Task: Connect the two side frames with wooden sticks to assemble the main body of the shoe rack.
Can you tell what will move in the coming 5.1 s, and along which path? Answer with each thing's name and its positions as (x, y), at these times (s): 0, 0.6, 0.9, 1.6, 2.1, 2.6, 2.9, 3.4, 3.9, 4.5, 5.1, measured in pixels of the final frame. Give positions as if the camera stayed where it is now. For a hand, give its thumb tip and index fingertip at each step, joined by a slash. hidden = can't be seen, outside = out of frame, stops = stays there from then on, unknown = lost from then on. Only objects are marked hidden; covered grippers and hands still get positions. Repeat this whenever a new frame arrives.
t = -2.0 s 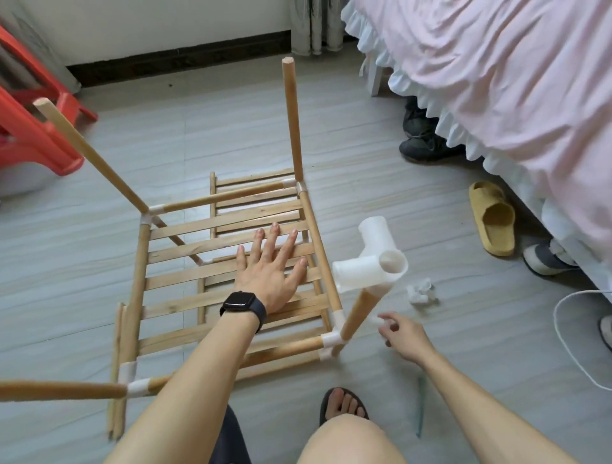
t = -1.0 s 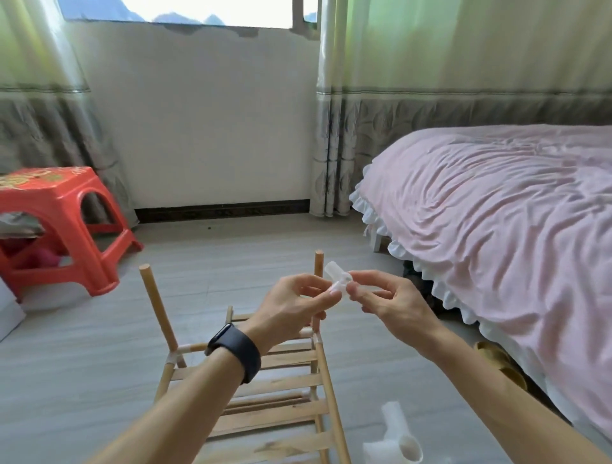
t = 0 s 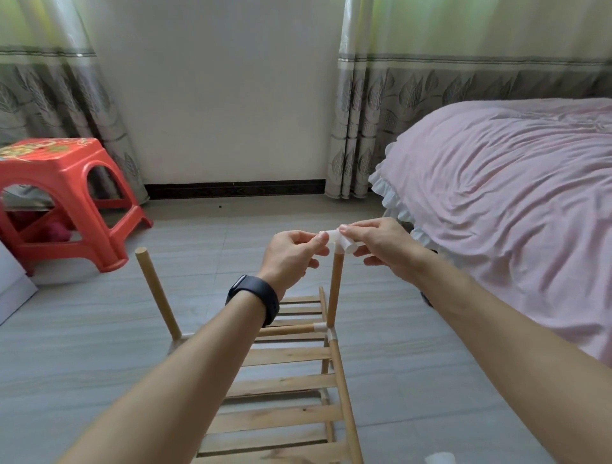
white plastic corner connector: outside outside outside hidden hidden (435, 389) (332, 351) outside outside outside outside
left hand: (325, 229)/(324, 237) (325, 230)/(323, 230) (328, 232)/(327, 232) (335, 393)/(326, 356) (333, 395)/(325, 359) (328, 356)/(327, 350) (303, 299)/(322, 294) outside/(28, 410) outside outside outside
right hand: (339, 226)/(338, 232) (344, 224)/(342, 232) (345, 223)/(342, 233) outside/(438, 459) outside (454, 379)/(430, 367) (369, 329)/(337, 316) (80, 418)/(94, 396) outside outside outside

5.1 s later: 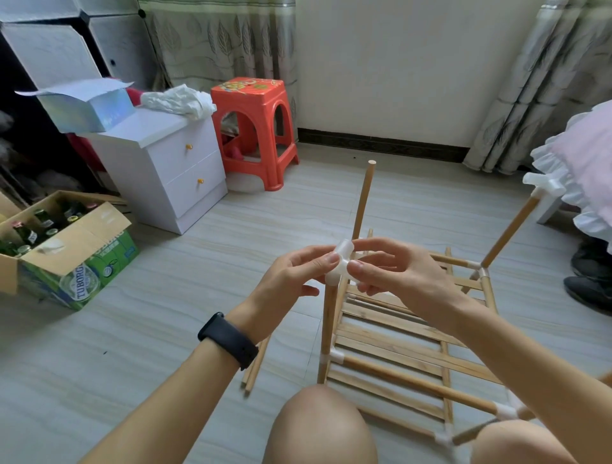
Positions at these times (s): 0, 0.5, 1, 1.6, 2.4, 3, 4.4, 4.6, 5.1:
white plastic corner connector: (340, 262) (336, 265) (335, 273) (326, 268) stops
white plastic corner connector: (586, 447) (586, 447) (586, 447) (586, 447) hidden hidden (539, 434) outside (557, 188)
left hand: (335, 257)/(346, 250) (333, 262)/(341, 249) (334, 273)/(337, 254) (542, 305)/(547, 268) (483, 307)/(477, 283) (478, 309)/(472, 286) (468, 336)/(465, 302) (475, 299)/(463, 292) (576, 170)/(564, 174)
right hand: (353, 271)/(345, 250) (347, 268)/(346, 268) (342, 274)/(342, 285) outside (569, 424)/(570, 410) (563, 433)/(554, 426) (522, 431)/(531, 433) outside (546, 202)/(548, 173)

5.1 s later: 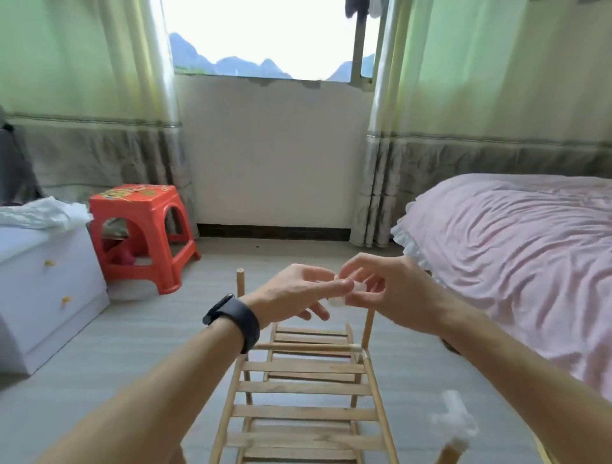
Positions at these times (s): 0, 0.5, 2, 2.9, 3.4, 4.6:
white plastic corner connector: (171, 405) (171, 405) (171, 405) (171, 405) (171, 405) (204, 368)
white plastic corner connector: (342, 292) (234, 260) (239, 255) (238, 266) (241, 257) (241, 257)
left hand: (350, 277)/(350, 277) (211, 245)/(221, 253) (236, 244)/(241, 251) (230, 256)/(241, 265) (187, 319)/(217, 332) (206, 342)/(200, 382)
right hand: (344, 301)/(341, 277) (245, 254)/(242, 250) (246, 247)/(244, 246) (243, 258)/(243, 254) (300, 312)/(304, 293) (413, 345)/(412, 387)

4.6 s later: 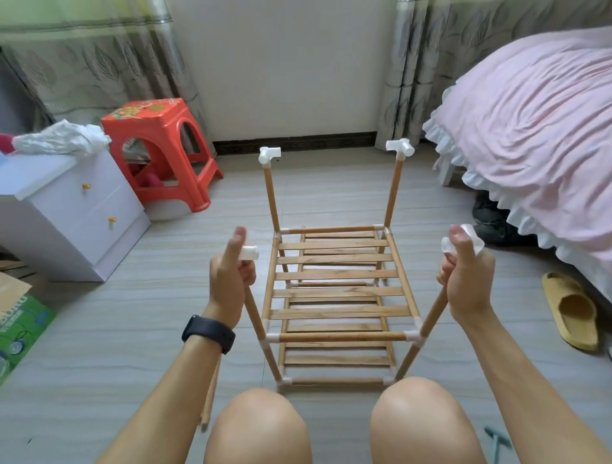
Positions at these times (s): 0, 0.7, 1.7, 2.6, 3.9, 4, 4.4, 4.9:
round wooden stick: (209, 397) hidden hidden (213, 366) (250, 148) (298, 154) (367, 216) (367, 232)
left hand: (243, 229)/(244, 263) (243, 232)/(252, 265) (250, 298)/(250, 283) (219, 414)/(214, 400) (205, 205)/(208, 198) (234, 195)/(237, 185) (227, 224)/(225, 217) (231, 227)/(245, 240)
right hand: (453, 222)/(449, 260) (450, 230)/(449, 259) (433, 294)/(446, 303) (268, 326)/(269, 298) (297, 184)/(289, 200) (308, 159)/(294, 181) (351, 203)/(348, 216) (343, 232)/(327, 235)

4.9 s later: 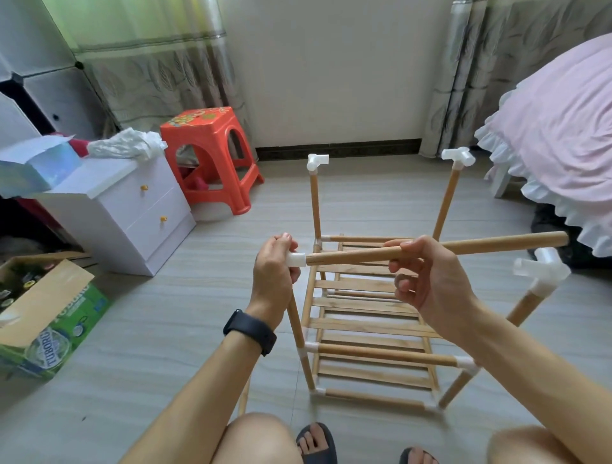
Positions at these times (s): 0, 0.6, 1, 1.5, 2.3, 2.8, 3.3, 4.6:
round wooden stick: (435, 249) (431, 252) (421, 258) (410, 256) (393, 258) (397, 267) (403, 267) (409, 266)
left hand: (283, 234)/(296, 248) (289, 241)/(298, 243) (288, 242)/(295, 246) (387, 219)/(390, 206) (541, 280)/(506, 249) (520, 278)/(493, 274) (305, 230)/(296, 220) (314, 245)/(309, 235)
right hand: (400, 246)/(382, 249) (391, 241)/(384, 255) (376, 247)/(369, 259) (439, 240)/(431, 255) (538, 246)/(523, 263) (536, 241)/(511, 276) (539, 247)/(520, 284) (509, 235)/(525, 270)

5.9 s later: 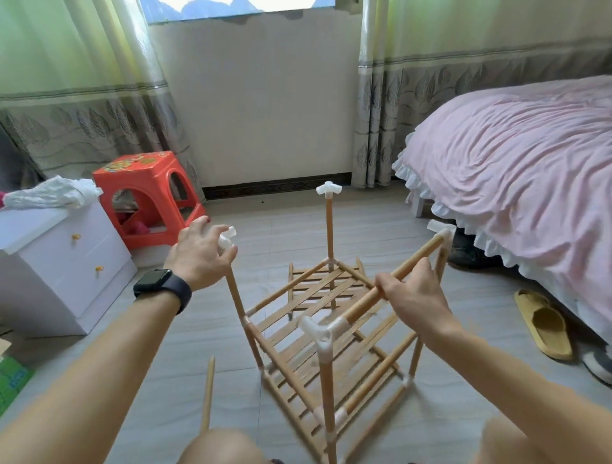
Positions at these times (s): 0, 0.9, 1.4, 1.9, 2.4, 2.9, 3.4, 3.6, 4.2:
wooden slatted shoe rack frame: (330, 330) (339, 319) (337, 312) (322, 325) (333, 308) stops
white plastic corner connector: (329, 189) (329, 189) (235, 222) (214, 304) (251, 280) (253, 282) stops
white plastic corner connector: (227, 238) (306, 327) (309, 328) (407, 299) (430, 267) (427, 261) (438, 262) hidden hidden
round wooden stick: (392, 279) (396, 211) (317, 190) stops
left hand: (236, 245)/(226, 229) (283, 246)/(280, 247) (232, 222)/(232, 216) (224, 283)/(236, 286) (251, 267)/(259, 271) (252, 266)/(260, 271) (232, 368)/(214, 363) (232, 419)/(211, 405) (217, 453)/(214, 449)
right hand: (374, 270)/(395, 269) (414, 238)/(419, 213) (295, 337)/(298, 318) (406, 310)/(385, 292) (423, 256)/(428, 281) (423, 250)/(424, 272) (325, 338)/(323, 328) (282, 332)/(279, 311) (275, 344)/(274, 319)

